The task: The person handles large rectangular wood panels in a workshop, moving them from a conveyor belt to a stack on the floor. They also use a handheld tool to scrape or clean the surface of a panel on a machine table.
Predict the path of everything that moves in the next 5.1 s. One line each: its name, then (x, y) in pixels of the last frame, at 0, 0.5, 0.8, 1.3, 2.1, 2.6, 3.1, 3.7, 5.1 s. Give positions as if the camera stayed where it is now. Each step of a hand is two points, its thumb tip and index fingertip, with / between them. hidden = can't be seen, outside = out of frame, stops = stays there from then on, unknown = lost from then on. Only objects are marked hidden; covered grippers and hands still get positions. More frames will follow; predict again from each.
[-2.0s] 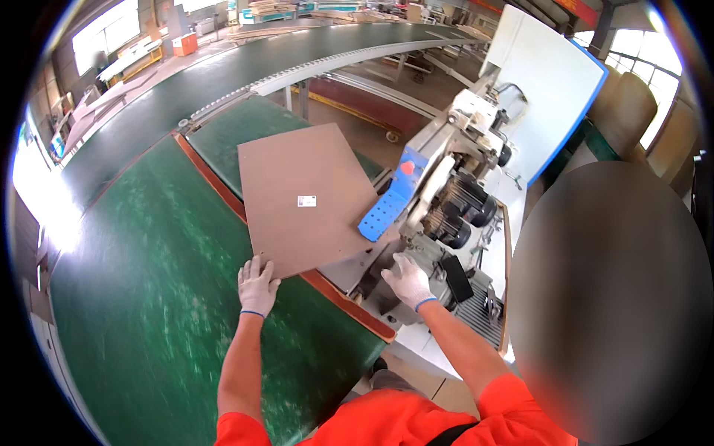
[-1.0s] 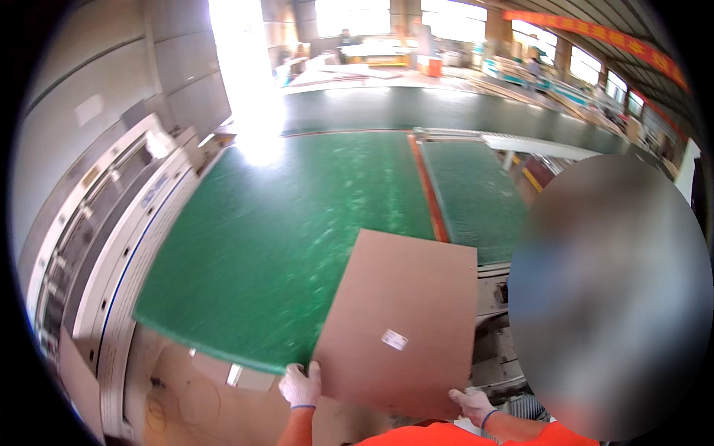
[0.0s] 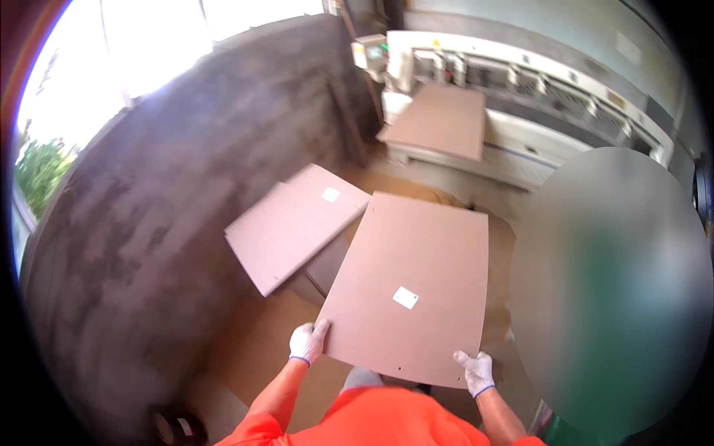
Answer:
small brown wood panel with center label: (411, 288) (300, 233) (300, 225) (293, 219) (302, 216) stops
sliding window sash: hidden hidden hidden hidden (158, 40) (191, 27) (215, 19) (202, 9) (176, 14)
left hand: (326, 322)/(319, 337) (245, 248)/(240, 255) (250, 227)/(243, 226) (245, 225)/(243, 238) (50, 210)/(44, 211) unknown
right hand: (455, 355)/(460, 349) (325, 304)/(330, 308) (320, 272)/(325, 274) (318, 259)/(324, 263) (262, 178)/(274, 163) (171, 100)/(181, 86) (214, 40)/(222, 38) (205, 46)/(214, 38) (199, 185)/(214, 179)

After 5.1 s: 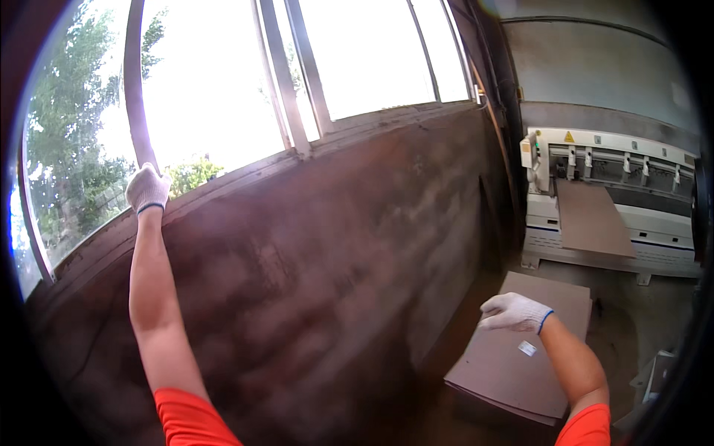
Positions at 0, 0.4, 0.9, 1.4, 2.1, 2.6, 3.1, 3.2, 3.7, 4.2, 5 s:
sliding window sash: (80, 139) (138, 90) hidden hidden hidden hidden hidden hidden hidden hidden hidden
left hand: (162, 175)/(150, 176) (314, 233)/(301, 214) unknown
right hand: (482, 326)/(485, 313) (565, 395)/(564, 379) unknown

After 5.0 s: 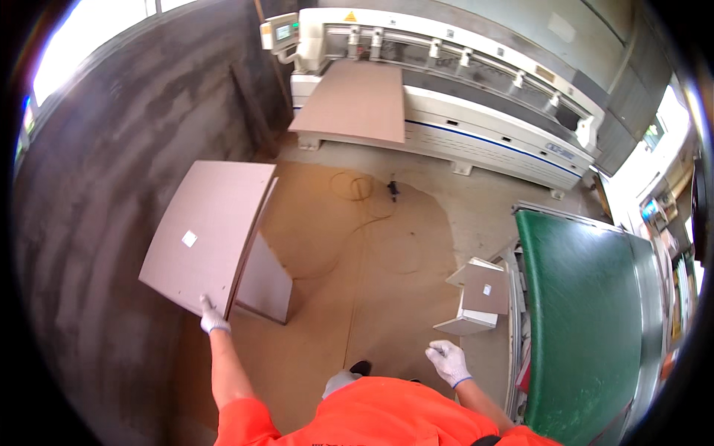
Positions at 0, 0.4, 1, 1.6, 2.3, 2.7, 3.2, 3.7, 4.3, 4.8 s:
large brown wood panel with corner label: hidden hidden hidden hidden outside outside outside outside outside (510, 422)
left hand: (202, 293)/(210, 295) (199, 301)/(208, 307) (436, 346)/(433, 345) (553, 370)/(555, 367) (596, 411)/(600, 408) (604, 405)/(610, 396) (613, 402)/(619, 391) (609, 389)/(611, 380) (537, 365)/(528, 355) (466, 343)/(443, 343)
right hand: (429, 350)/(433, 345) (450, 388)/(450, 387) (531, 423)/(532, 420) outside (547, 444)/outside (554, 428)/(558, 436) (553, 432)/(551, 444) outside outside outside

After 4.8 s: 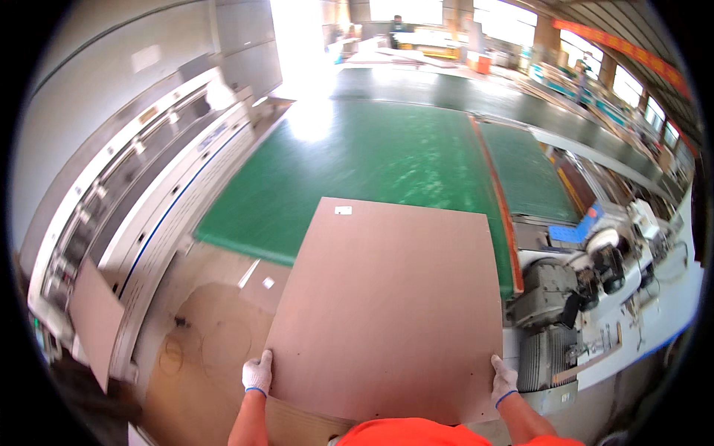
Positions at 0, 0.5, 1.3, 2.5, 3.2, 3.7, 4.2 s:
large brown wood panel with corner label: (390, 307) outside hidden hidden hidden hidden hidden
left hand: (269, 350)/(268, 368) outside unknown
right hand: (496, 356)/(491, 359) (321, 387)/(328, 390) outside (207, 295)/(213, 300) (180, 191)/(182, 198) (222, 142)/(225, 146) (270, 120)/(272, 125)

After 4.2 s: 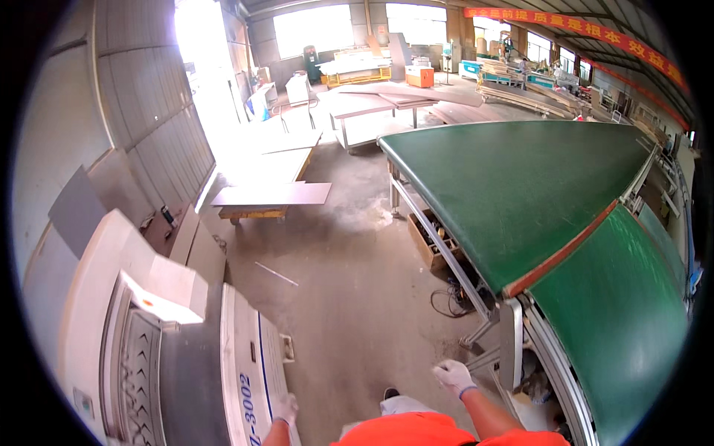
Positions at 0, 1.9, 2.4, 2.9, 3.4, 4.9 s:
long brown wood panel: (390, 90) (390, 90) (390, 90) (434, 123) (427, 121) (494, 124)
left hand: (294, 398)/(292, 395) (348, 125)/(348, 125) (407, 119)/(408, 122) (436, 107)/(438, 112) (433, 108)/(435, 108) (489, 102)/(490, 104)
right hand: (434, 372)/(437, 374) (401, 99)/(403, 101) (435, 97)/(436, 99) (471, 109)/(471, 111) (479, 109)/(482, 115) (553, 108)/(554, 109)

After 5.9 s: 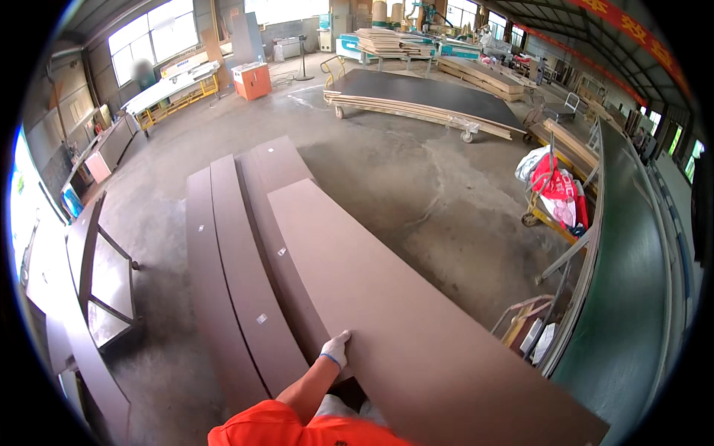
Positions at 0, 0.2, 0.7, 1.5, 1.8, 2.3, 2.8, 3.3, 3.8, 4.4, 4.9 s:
long brown wood panel: (385, 318) (379, 293) (344, 249) (312, 242) stops
long brown wood panel: (76, 334) (76, 334) (76, 334) (76, 334) (76, 334) (76, 334) (90, 350) (102, 322) (162, 348) (195, 346) (279, 334)
left hand: (349, 329)/(354, 332) (347, 315)/(351, 321) (350, 324)/(349, 331) (326, 393)/(320, 400) (294, 425)/(297, 430) outside (128, 430)/(130, 427) (177, 409)/(177, 411) (174, 381)/(179, 381) (168, 345)/(176, 348) (265, 317)/(271, 320)
right hand: outside/(589, 445) (565, 438)/(568, 438) (455, 354)/(461, 354) (395, 361)/(400, 361) (365, 380)/(369, 379) (325, 373)/(326, 372) (206, 433)/(214, 424) (167, 371)/(177, 374) (353, 374)/(357, 367) (487, 425)/(496, 413) outside

